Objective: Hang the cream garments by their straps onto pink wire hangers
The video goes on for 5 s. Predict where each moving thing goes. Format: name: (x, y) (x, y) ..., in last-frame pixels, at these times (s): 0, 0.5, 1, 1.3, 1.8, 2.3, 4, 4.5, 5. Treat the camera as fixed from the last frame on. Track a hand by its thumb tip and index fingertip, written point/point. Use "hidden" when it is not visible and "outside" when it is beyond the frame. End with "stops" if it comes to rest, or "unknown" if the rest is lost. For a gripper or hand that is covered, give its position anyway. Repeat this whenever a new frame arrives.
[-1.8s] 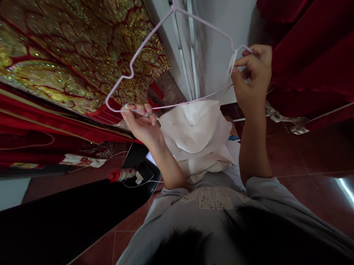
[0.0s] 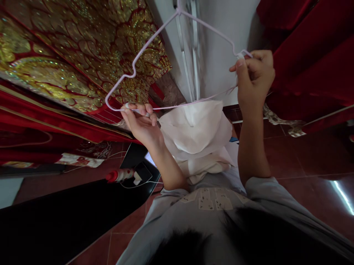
pink wire hanger: (181, 63) (183, 64) (188, 61) (187, 61) (190, 60) (187, 61) (187, 62) (192, 60) (186, 60)
cream strapped garment: (196, 138) (196, 137) (200, 137) (200, 138) (201, 138) (196, 139) (190, 140) (191, 139) (198, 136)
left hand: (117, 102)/(133, 109) (121, 101)/(134, 111) (126, 103)/(136, 111) (123, 104)/(133, 110) (126, 101)/(137, 110) (128, 106)/(138, 108) (130, 82)/(118, 87) (137, 80)/(117, 65) (121, 92)/(138, 98)
right hand: (240, 59)/(229, 71) (253, 53)/(241, 63) unknown

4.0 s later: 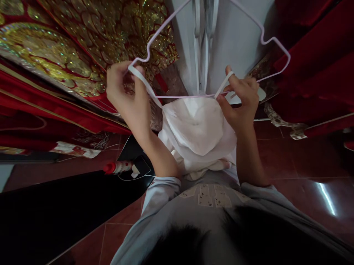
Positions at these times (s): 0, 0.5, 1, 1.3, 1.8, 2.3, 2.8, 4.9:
pink wire hanger: (202, 50) (209, 48) (203, 47) (200, 47) (203, 49) (204, 49) (202, 50) (191, 47)
cream strapped garment: (196, 135) (198, 135) (206, 132) stops
left hand: (138, 68)/(124, 72) (146, 66)/(126, 46) (128, 78)/(146, 86) (133, 83)/(144, 88) (147, 85)/(149, 88) (171, 94)/(172, 97) (104, 75)/(131, 66) (162, 81)/(169, 89)
right hand: (215, 97)/(220, 74) (215, 96)/(224, 69) (261, 76)/(296, 43) (251, 60)/(262, 39) (241, 73)/(243, 69) (207, 99)/(201, 93) (207, 99)/(200, 93) (268, 51)/outside

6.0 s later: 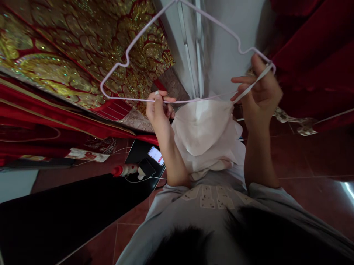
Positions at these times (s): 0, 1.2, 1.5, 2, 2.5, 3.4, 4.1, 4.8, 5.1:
pink wire hanger: (183, 55) (185, 55) (183, 56) (182, 56) (175, 55) (188, 56) (195, 54) (190, 55) (191, 54)
cream strapped garment: (205, 137) (198, 139) (194, 139) (190, 139) (191, 139) (184, 136) (196, 135) (201, 133) (200, 135)
left hand: (155, 88)/(164, 96) (138, 99)/(148, 96) (129, 98)/(130, 92) (131, 97)/(127, 91) (120, 86)/(127, 84) (138, 85)/(120, 74) (129, 88)/(130, 87) (131, 89)/(136, 92) (135, 88)/(138, 92)
right hand: (240, 88)/(249, 60) (210, 98)/(211, 76) (208, 101)/(210, 76) (206, 101)/(209, 77) (204, 103)/(208, 75) (209, 96)/(219, 62) (212, 100)/(218, 71) unknown

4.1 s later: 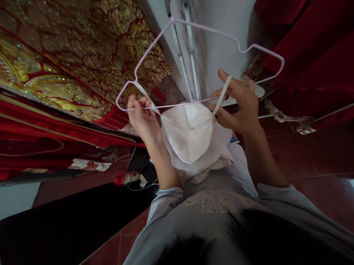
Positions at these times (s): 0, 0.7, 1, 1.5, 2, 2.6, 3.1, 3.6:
pink wire hanger: (188, 66) (185, 66) (185, 66) (192, 65) (189, 65) (185, 65) (182, 63) (190, 62)
cream strapped garment: (195, 141) (200, 138) (199, 140) (199, 140) (189, 142) (198, 138) (205, 135) (200, 141)
left hand: (129, 99)/(130, 98) (130, 100)/(135, 103) (134, 100)/(137, 103) (167, 117)/(172, 114) (117, 110)/(123, 103) (146, 99)/(164, 112) (147, 100)/(161, 111) (152, 105)/(163, 110)

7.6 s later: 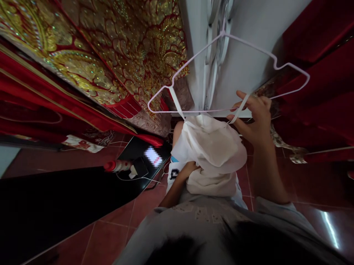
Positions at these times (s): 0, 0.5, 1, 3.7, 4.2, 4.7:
pink wire hanger: (226, 78) (225, 76) (225, 75) (218, 77) (214, 79) (213, 78)
cream strapped garment: (210, 153) (214, 156) (212, 156) (210, 165) stops
right hand: (226, 115)/(233, 95) (230, 114)/(233, 94) (229, 109)/(234, 88) (227, 114)/(237, 88) (226, 117)/(232, 96) (223, 118)/(229, 96)

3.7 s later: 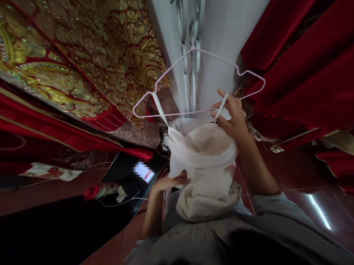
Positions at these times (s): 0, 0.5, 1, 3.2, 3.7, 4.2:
pink wire hanger: (197, 84) (194, 85) (193, 84) (189, 83) (184, 83) (189, 82)
cream strapped garment: (204, 166) (201, 166) (203, 165) (195, 154) (194, 157) (202, 154)
right hand: (210, 114)/(215, 92) (210, 117)/(212, 98) (208, 118)/(210, 99) (213, 115)/(225, 86) (204, 122)/(215, 94) (262, 97)/(278, 86)

